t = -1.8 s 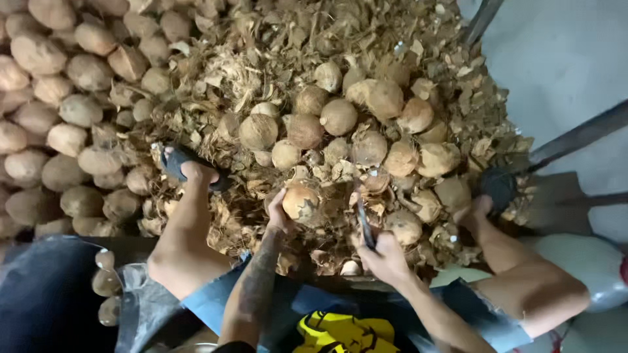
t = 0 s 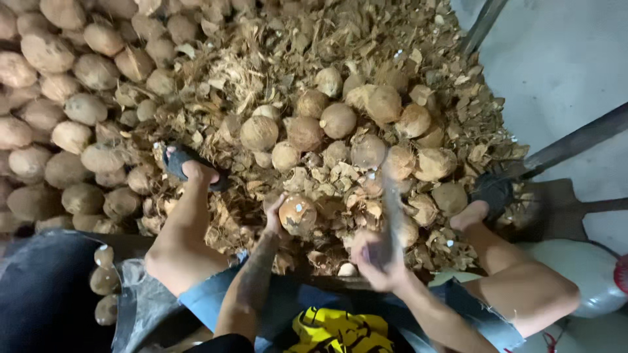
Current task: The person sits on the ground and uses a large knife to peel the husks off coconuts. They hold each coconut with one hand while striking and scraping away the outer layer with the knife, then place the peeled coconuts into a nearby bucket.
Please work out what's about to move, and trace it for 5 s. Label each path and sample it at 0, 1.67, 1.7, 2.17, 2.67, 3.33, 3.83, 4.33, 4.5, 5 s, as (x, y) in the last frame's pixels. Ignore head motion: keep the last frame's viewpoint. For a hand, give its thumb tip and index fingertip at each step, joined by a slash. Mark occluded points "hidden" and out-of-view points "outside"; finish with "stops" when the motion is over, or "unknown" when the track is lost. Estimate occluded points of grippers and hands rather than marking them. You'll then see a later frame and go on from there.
large curved knife: (391, 211) (333, 241) (338, 254) (336, 220) (440, 256) (419, 300) (336, 223) (345, 249) (348, 220) (335, 243)
peeled coconut with white spots: (297, 216) (296, 209) (299, 213) (297, 208) (291, 204) (295, 213) (298, 205) (297, 207) (292, 208) (301, 212)
left hand: (285, 197)/(303, 202) (284, 196)/(292, 197) (284, 197)/(293, 197) (283, 193)/(294, 194) (274, 194)/(292, 193) (280, 195)/(301, 199) (281, 198)/(301, 195) (282, 198)/(296, 195) (269, 199)/(294, 192) (286, 202)/(306, 198)
right hand: (365, 256)/(362, 252) (340, 271)/(342, 244) (340, 273)/(344, 258) (349, 245)/(345, 255) (357, 260)/(409, 265) (366, 251)/(384, 262) (330, 266)/(336, 264) (340, 267)/(344, 272) (350, 261)/(351, 267) (339, 271)/(342, 273)

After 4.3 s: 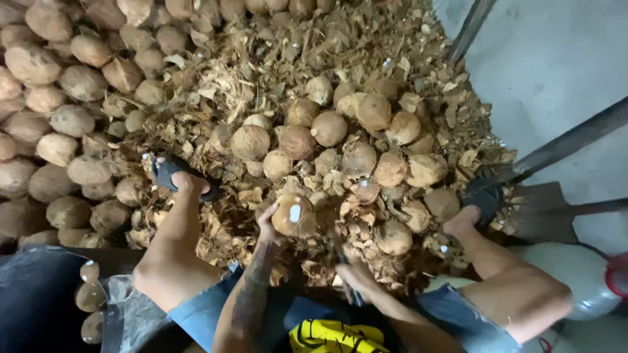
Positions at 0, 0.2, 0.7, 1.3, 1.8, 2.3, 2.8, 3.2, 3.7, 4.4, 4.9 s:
large curved knife: (341, 257) (344, 227) (331, 250) (346, 250) (353, 246) (347, 250) (322, 267) (346, 216) (341, 264) (331, 243) (431, 317)
peeled coconut with white spots: (292, 216) (287, 216) (296, 221) (301, 232) (300, 231) (299, 217) (292, 229) (297, 224) (293, 225) stops
left hand: (277, 207)/(291, 203) (263, 208)/(288, 200) (281, 211)/(301, 205) (294, 211)/(304, 216) (293, 207)/(305, 214) (283, 202)/(298, 205) (284, 211)/(295, 216) (280, 211)/(292, 211) (280, 208)/(296, 208) (271, 205)/(291, 202) (282, 208)/(295, 209)
right hand: (337, 275)/(341, 280) (347, 269)/(348, 275) (336, 279)/(339, 281) (352, 286)/(359, 292) (347, 275)/(357, 277) (344, 271)/(347, 282) (338, 280)/(338, 264) (347, 268)/(355, 273) (339, 286)/(343, 293) (345, 286)/(352, 292) (359, 284)/(344, 285)

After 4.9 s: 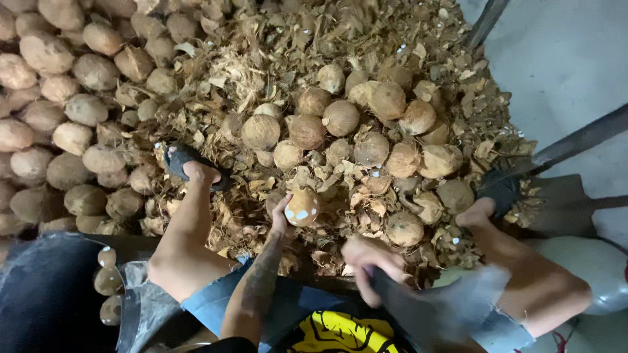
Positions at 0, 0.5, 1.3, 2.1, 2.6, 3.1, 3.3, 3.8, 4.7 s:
large curved knife: (442, 306) (339, 228) (333, 244) (378, 224) (319, 222) (325, 221) (318, 230) (329, 231) (334, 250)
left hand: (291, 195)/(304, 196) (299, 196)/(301, 181) (284, 194)/(301, 189) (277, 194)/(292, 191) (276, 193)/(294, 187) (284, 193)/(300, 192) stops
right hand: (369, 271)/(354, 272) (333, 273)/(336, 284) (337, 286)/(347, 293) (357, 264)/(367, 259) (329, 269)/(341, 275) (334, 264)/(338, 262) (335, 270)/(338, 271) (342, 259)/(342, 254) (329, 274)/(337, 251)

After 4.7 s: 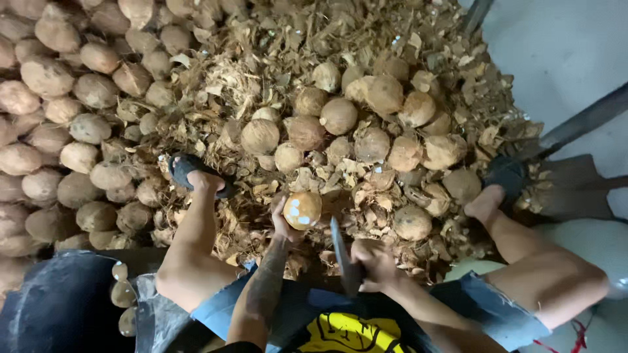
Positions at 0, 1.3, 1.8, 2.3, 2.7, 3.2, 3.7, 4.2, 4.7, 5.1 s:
large curved knife: (341, 255) (333, 239) (350, 224) (347, 235) (359, 223) (352, 123) (350, 106) (362, 125) stops
peeled coconut with white spots: (302, 210) (309, 219) (308, 213) (306, 218) (309, 215) (307, 216) (300, 205) (151, 234) (93, 306) (127, 282)
left hand: (286, 202)/(303, 200) (297, 203)/(312, 209) (287, 197)/(309, 200) (291, 199)/(309, 200) (294, 202)/(309, 201) (295, 198)/(312, 200) (285, 191)/(301, 190) (109, 240)/(123, 223) (65, 298)/(79, 299) (119, 266)/(115, 277)
right hand: (339, 280)/(345, 256) (349, 271)/(351, 256) (356, 261)/(362, 257) (348, 257)/(356, 251) (359, 250)/(365, 247) (355, 152)/(368, 134) (347, 137)/(354, 126) (159, 219)/(154, 201) (96, 294)/(99, 281) (112, 275)/(113, 271)

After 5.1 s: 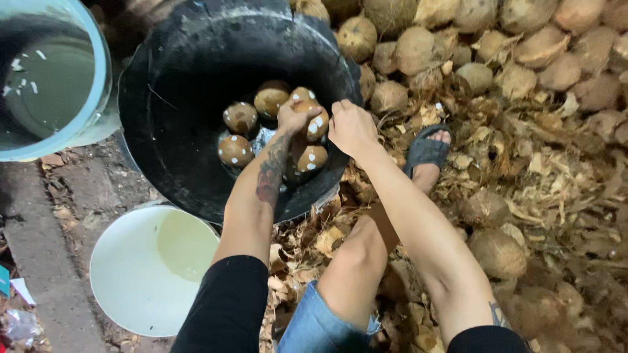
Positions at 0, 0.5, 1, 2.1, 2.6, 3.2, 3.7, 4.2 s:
peeled coconut with white spots: (310, 120) (320, 111) stops
brown fibrous coconut: hidden hidden hidden (412, 275) (457, 352) outside outside outside
left hand: (330, 107)/(310, 97) (324, 77)/(320, 76) (539, 167)/(543, 171) (401, 293)/(416, 254) (453, 333)/(445, 306) (467, 312)/(467, 324) (452, 328)/(454, 333) (449, 339)/(448, 338)
right hand: (332, 122)/(334, 118) (433, 130)/(431, 128) outside/(586, 351) outside outside outside outside outside

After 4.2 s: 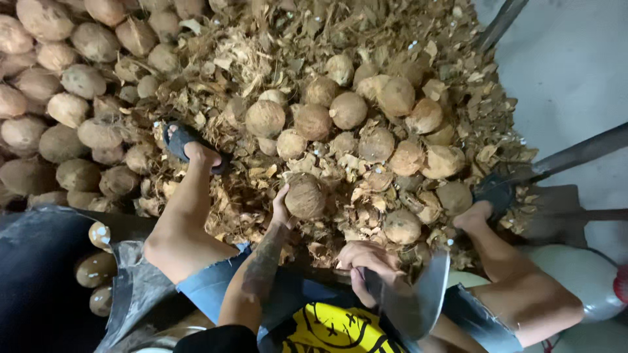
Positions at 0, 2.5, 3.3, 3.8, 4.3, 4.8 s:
large curved knife: (412, 299) (351, 256) (383, 201) (361, 205) (358, 232) (350, 246)
left hand: (288, 185)/(306, 181) (277, 181)/(294, 180) (272, 180)/(293, 176) (267, 181)/(289, 171) (265, 181)/(278, 177) (282, 188)/(296, 182)
right hand: (353, 264)/(344, 262) (339, 258)/(347, 271) (361, 245)/(386, 218) (356, 248)/(359, 254) (354, 253)/(357, 264) (347, 265)/(348, 262)

